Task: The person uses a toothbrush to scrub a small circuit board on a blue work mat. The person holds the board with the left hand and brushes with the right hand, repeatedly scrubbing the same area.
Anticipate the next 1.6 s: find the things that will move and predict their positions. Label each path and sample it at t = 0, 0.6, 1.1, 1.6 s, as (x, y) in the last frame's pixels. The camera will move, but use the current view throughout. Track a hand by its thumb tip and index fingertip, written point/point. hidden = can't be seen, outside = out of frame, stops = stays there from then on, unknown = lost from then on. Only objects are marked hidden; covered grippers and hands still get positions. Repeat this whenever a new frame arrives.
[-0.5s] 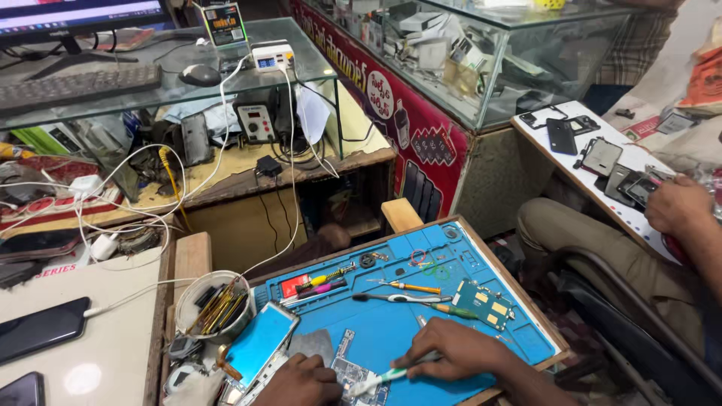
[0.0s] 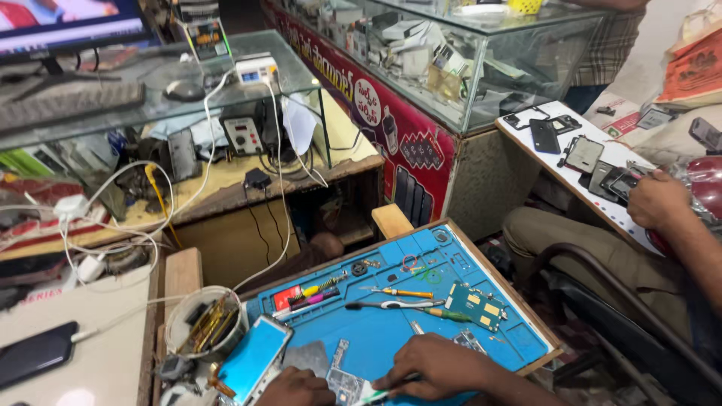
white and green toothbrush: (385, 392) (376, 394) (402, 386) (381, 382)
right hand: (400, 394)/(383, 388) (395, 394)/(379, 387) (415, 393)/(399, 386) (406, 385)/(390, 375)

